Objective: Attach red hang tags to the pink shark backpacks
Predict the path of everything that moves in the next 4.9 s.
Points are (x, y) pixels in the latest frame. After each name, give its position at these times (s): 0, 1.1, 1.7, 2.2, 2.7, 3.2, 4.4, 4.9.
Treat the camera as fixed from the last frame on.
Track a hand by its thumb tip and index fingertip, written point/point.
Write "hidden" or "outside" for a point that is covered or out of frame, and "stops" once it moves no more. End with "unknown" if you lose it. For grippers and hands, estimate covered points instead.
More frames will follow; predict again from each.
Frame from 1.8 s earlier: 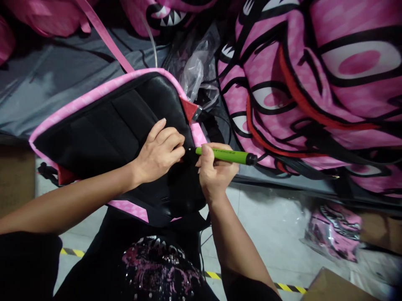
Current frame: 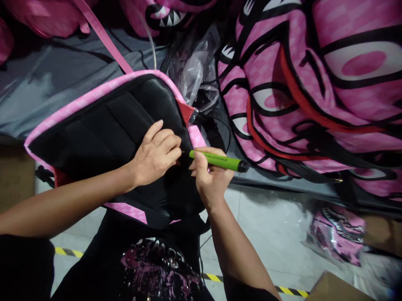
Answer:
green marker pen: (217, 161) (178, 211) (203, 206) (197, 195) (189, 181) (183, 187) stops
pink shark backpack with black back: (122, 149) (171, 235) (172, 215) (171, 209) (165, 203) (169, 199) stops
left hand: (177, 156)/(177, 154) (148, 166)/(161, 145) (165, 172)/(199, 134) (168, 169)/(201, 136) (166, 159)/(192, 127) (169, 157)/(189, 125) (168, 159)/(190, 126) (165, 158)/(190, 127)
right hand: (199, 151)/(199, 151) (169, 192)/(160, 187) (184, 202)/(186, 177) (182, 192)/(177, 182) (177, 184)/(172, 178) (172, 185)/(168, 176) (171, 185)/(167, 177) (169, 182)/(166, 177)

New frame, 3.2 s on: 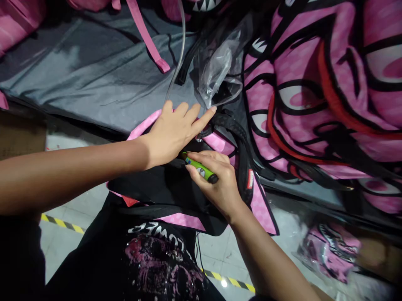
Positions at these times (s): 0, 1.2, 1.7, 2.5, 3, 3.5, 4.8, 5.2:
green marker pen: (200, 168) (199, 168) (200, 169) (200, 168) (194, 163) (190, 167) (168, 158) (178, 158)
left hand: (188, 140)/(215, 109) (187, 141)/(216, 110) (185, 140)/(216, 111) (180, 141)/(215, 111) (181, 139)/(214, 110) (159, 148)/(183, 91) (153, 138)/(189, 106) (154, 138)/(190, 106)
right hand: (189, 166)/(186, 157) (188, 165)/(186, 158) (187, 162)/(185, 157) (190, 162)/(190, 158) (187, 160)/(187, 157) (179, 162)/(180, 159) (160, 159)/(160, 151) (171, 160)/(176, 155)

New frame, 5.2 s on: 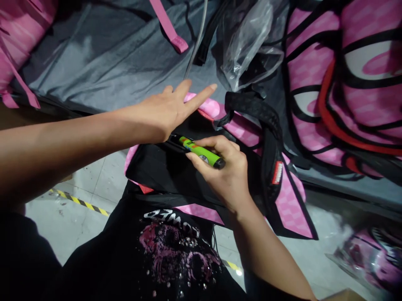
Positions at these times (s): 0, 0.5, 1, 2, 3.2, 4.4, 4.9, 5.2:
green marker pen: (199, 150) (186, 151) (186, 149) (191, 151) (197, 150) (352, 50) (346, 35) (343, 28)
pink shark backpack with black back: (210, 169) (210, 168) (208, 168) (207, 166) (208, 169) (208, 174) (209, 172) (207, 177)
small dark thread snips: (257, 91) (257, 91) (257, 91) (257, 91) (257, 91) (257, 91) (252, 68) (313, 16)
left hand: (170, 129)/(213, 89) (172, 129)/(213, 89) (171, 128)/(211, 89) (166, 128)/(211, 89) (167, 128)/(211, 88) (163, 121)/(209, 88) (162, 123)/(208, 90) (159, 118)/(210, 86)
right hand: (191, 153)/(195, 147) (187, 153)/(179, 146) (184, 153)/(180, 146) (183, 150)/(183, 144) (187, 147)/(186, 142) (338, 45)/(320, 43) (259, 69)/(250, 73) (322, 31)/(312, 40)

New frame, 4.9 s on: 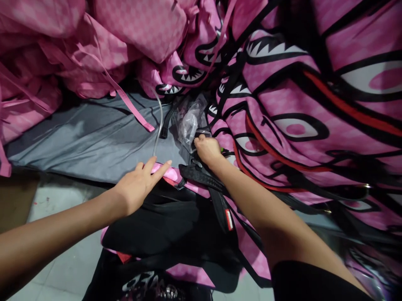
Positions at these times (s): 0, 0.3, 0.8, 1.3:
green marker pen: (226, 142) (225, 137) (200, 218) hidden
pink shark backpack with black back: (179, 230) (177, 237) (167, 264) (167, 250)
small dark thread snips: (196, 144) (210, 133) (172, 206) (163, 194)
left hand: (139, 187)/(169, 164) (135, 185)/(169, 164) (163, 214)/(167, 211) (136, 211)/(125, 183)
right hand: (199, 145)/(196, 145) (217, 138)/(216, 139) (174, 218)/(176, 208) (178, 201)/(170, 202)

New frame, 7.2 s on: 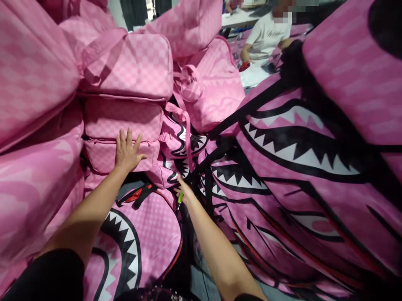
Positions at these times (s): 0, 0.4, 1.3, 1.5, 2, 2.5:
green marker pen: (180, 196) (174, 188) (209, 212) (213, 214) (211, 208) hidden
pink shark backpack with black back: (171, 171) (168, 168) (152, 184) (152, 184) (131, 239) (123, 277)
left hand: (148, 155)/(143, 133) (145, 143)/(139, 123) (146, 137)/(140, 121) (147, 203)/(150, 174) unknown
right hand: (177, 174)/(177, 178) (171, 169)/(173, 175) (180, 197)/(183, 207) (186, 193)/(188, 195) (193, 193)/(191, 192) (196, 200)/(190, 197)

